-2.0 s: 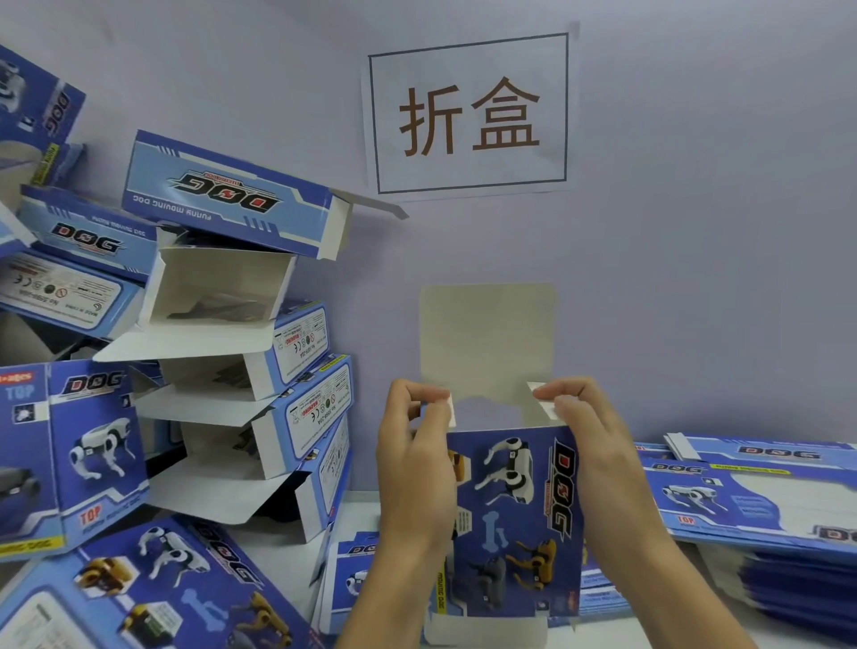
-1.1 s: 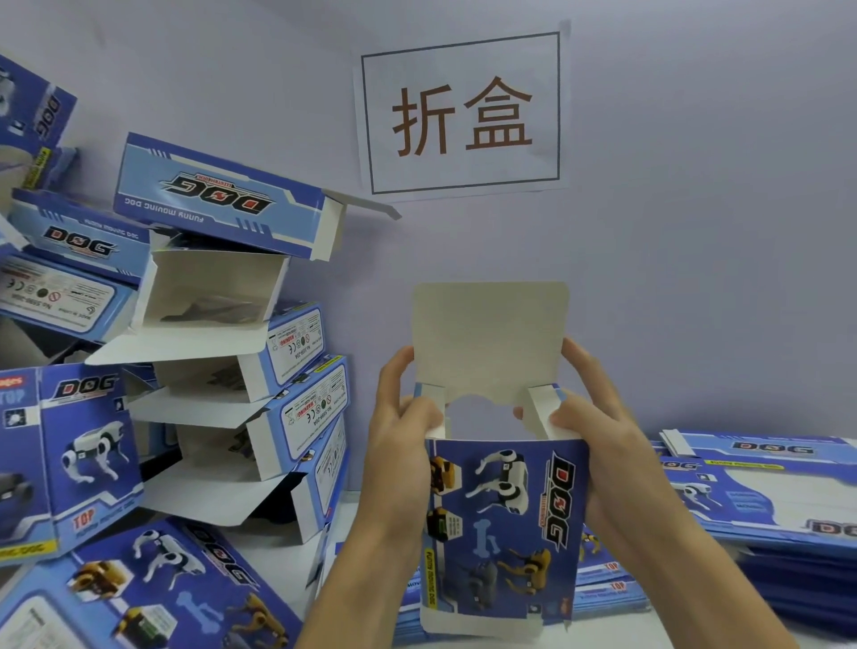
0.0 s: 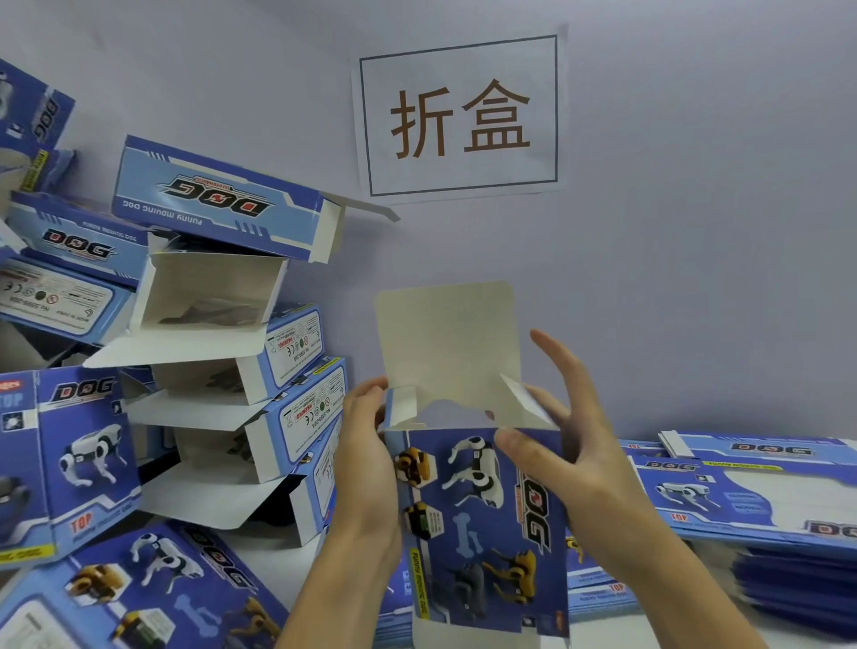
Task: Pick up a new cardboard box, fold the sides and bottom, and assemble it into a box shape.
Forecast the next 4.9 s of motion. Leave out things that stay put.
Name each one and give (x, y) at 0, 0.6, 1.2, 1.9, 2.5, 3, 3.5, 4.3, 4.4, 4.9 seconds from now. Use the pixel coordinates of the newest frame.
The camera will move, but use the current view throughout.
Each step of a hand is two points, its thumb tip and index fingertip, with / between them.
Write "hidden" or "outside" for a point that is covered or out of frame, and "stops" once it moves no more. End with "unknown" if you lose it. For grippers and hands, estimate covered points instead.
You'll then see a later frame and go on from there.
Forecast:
blue robot dog toy box: (479, 515) (554, 515) (568, 540) (558, 561) (557, 560) (558, 533) (559, 505) (507, 496) (505, 500) (506, 506)
left hand: (382, 386)/(403, 377) (408, 386)/(442, 370) (444, 411)/(458, 432) (466, 439)/(471, 444) (464, 439)/(469, 426) (454, 403)/(461, 400) (555, 432)/(513, 367) (442, 377)/(437, 402) (434, 396)/(437, 409) (432, 391)/(433, 353)
right hand: (484, 430)/(533, 326) (616, 383)/(575, 397) (552, 427)/(563, 466) (521, 458)/(506, 439) (521, 446)/(504, 427) unknown

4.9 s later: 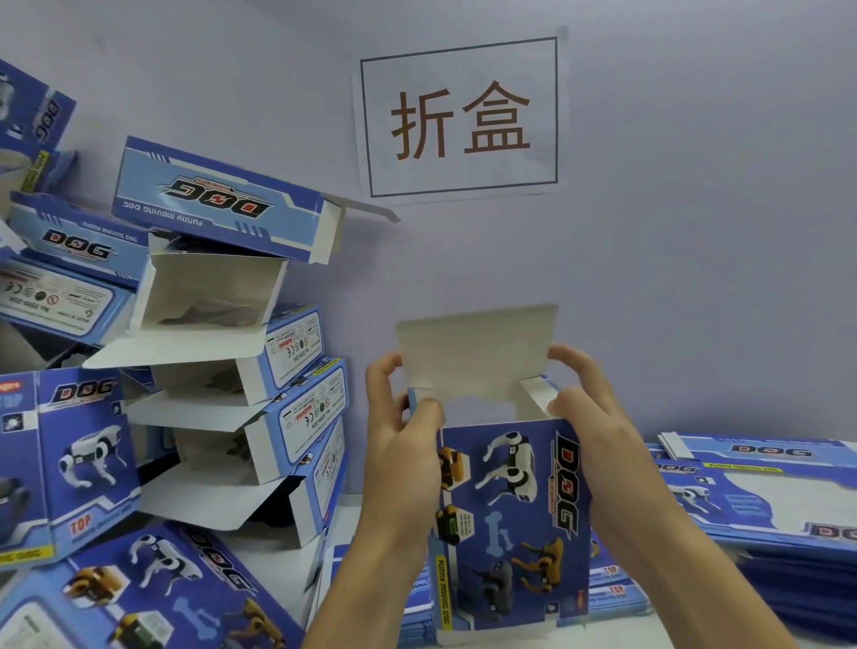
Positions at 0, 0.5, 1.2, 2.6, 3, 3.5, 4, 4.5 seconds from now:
blue robot dog toy box: (506, 508) (500, 488) (505, 491) (496, 488) (494, 489) (497, 487) (452, 403) (511, 374)
left hand: (431, 392)/(433, 355) (464, 389)/(437, 378) (472, 405)/(464, 389) (473, 419)/(476, 403) (446, 385)/(459, 388) (498, 422)/(469, 386) (417, 379)/(336, 374) (458, 409)/(436, 416)
right hand: (543, 391)/(529, 354) (536, 394)/(518, 370) (544, 405)/(539, 386) (548, 416)/(528, 398) (518, 431)/(516, 387) (530, 429)/(529, 416) (533, 398)/(507, 410) (537, 396)/(509, 410)

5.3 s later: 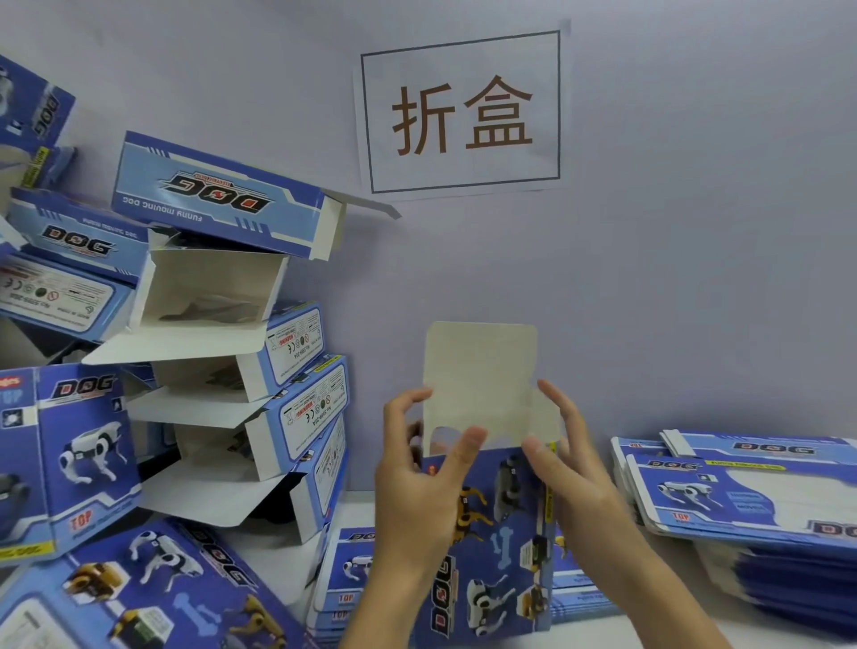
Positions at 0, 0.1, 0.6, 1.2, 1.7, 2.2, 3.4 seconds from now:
blue robot dog toy box: (487, 529) (494, 536) (494, 542) (490, 549) (490, 549) (490, 547) (483, 557)
left hand: (480, 424)/(438, 388) (485, 436)/(442, 401) (439, 451)/(452, 453) (443, 450)/(427, 419) (435, 433)/(450, 413) (411, 437)/(444, 440) (443, 415)/(457, 391)
right hand: (517, 443)/(532, 381) (530, 429)/(523, 390) (572, 415)/(513, 407) (521, 459)/(516, 413) (525, 446)/(511, 413) (548, 446)/(522, 441) (564, 407)/(512, 406)

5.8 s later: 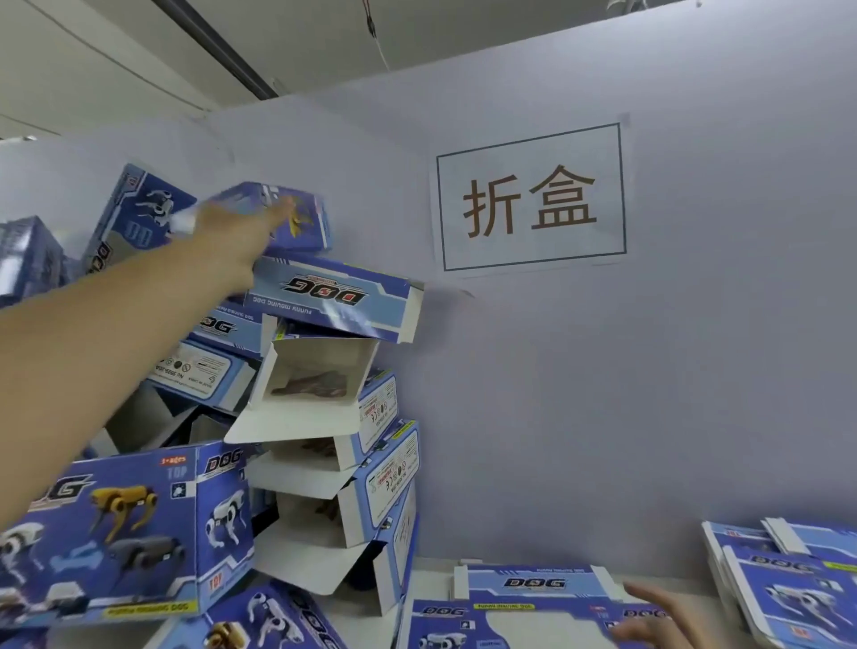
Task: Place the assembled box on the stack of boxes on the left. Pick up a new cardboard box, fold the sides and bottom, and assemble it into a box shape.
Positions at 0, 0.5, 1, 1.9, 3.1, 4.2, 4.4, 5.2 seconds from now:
blue robot dog toy box: (261, 218) (240, 230) stops
blue robot dog toy box: (536, 616) (536, 616) (562, 644) (591, 503) (476, 553) (582, 511) (581, 515) (571, 531)

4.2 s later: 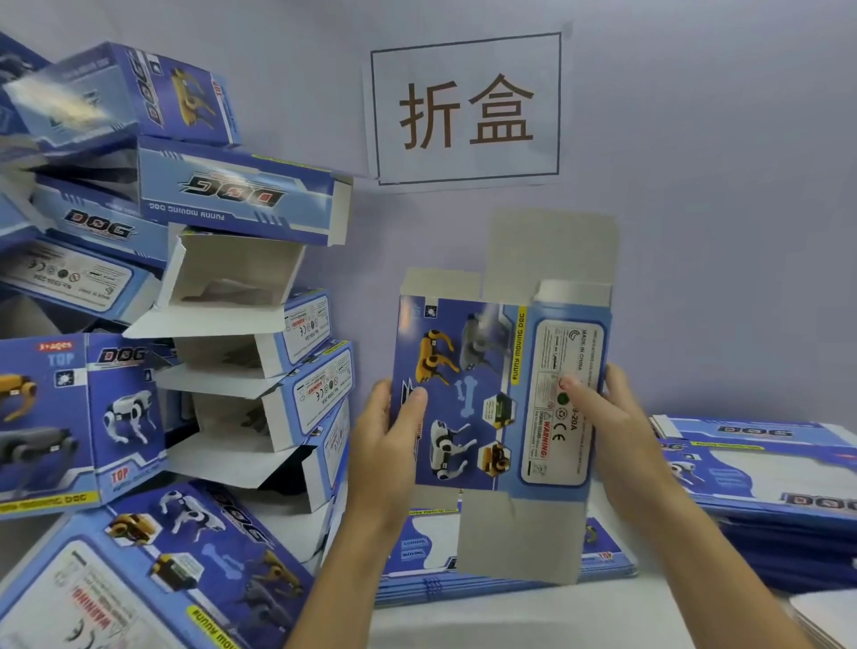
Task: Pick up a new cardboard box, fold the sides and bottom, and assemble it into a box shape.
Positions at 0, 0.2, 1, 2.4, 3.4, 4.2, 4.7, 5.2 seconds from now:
blue robot dog toy box: (502, 399) (500, 398) (492, 411) (485, 462) (471, 463) (471, 467) (468, 470) (474, 478)
left hand: (422, 390)/(435, 389) (449, 390)/(439, 365) (508, 411)/(478, 376) (469, 381)/(402, 321) (440, 363)/(400, 322) (447, 366)/(425, 327) (411, 329)/(433, 366) (414, 364)/(431, 361)
right hand: (568, 377)/(559, 368) (578, 371)/(557, 356) (484, 387)/(496, 345) (516, 394)/(535, 335) (497, 395)/(531, 318) (502, 391)/(514, 360) (496, 393)/(503, 355) (525, 367)/(505, 368)

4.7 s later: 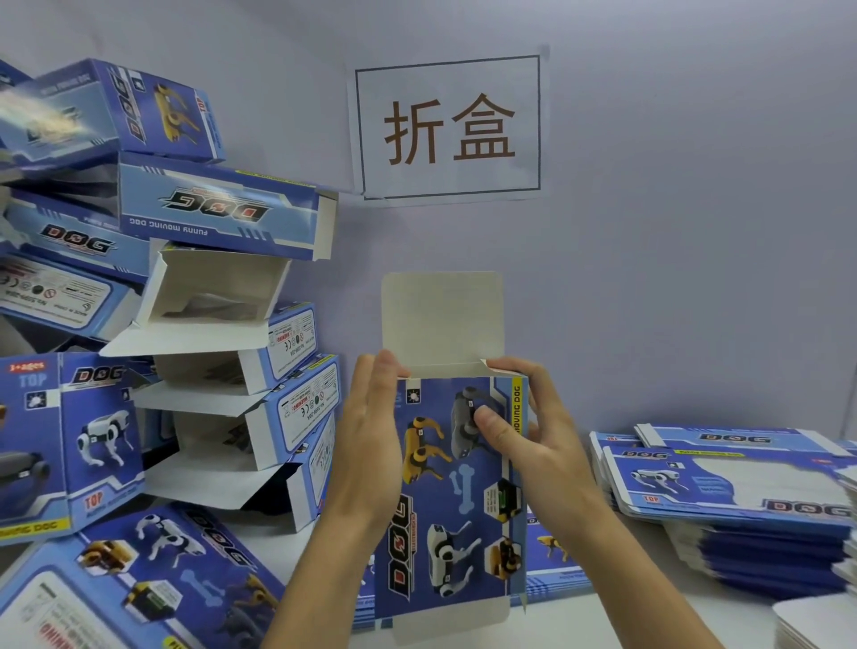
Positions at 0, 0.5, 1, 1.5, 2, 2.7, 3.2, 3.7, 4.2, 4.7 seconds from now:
blue robot dog toy box: (455, 484) (460, 493) (468, 496) (464, 505) (465, 496) (494, 458) (470, 537) (480, 537) (475, 544) (470, 530)
left hand: (395, 344)/(418, 381) (399, 379)/(416, 376) (425, 380)/(441, 376) (409, 383)/(415, 348) (369, 373)/(423, 375) (382, 370)/(407, 355) (376, 410)/(386, 395) (441, 406)/(443, 412) (432, 426)/(434, 417) (362, 386)/(351, 385)
right hand: (481, 407)/(488, 368) (509, 380)/(489, 381) (523, 382)/(485, 363) (506, 388)/(494, 345) (542, 381)/(503, 376) (539, 363)/(561, 321) (505, 447)/(488, 442) (502, 406)/(483, 405) (494, 420)/(488, 413) (464, 432)/(439, 400)

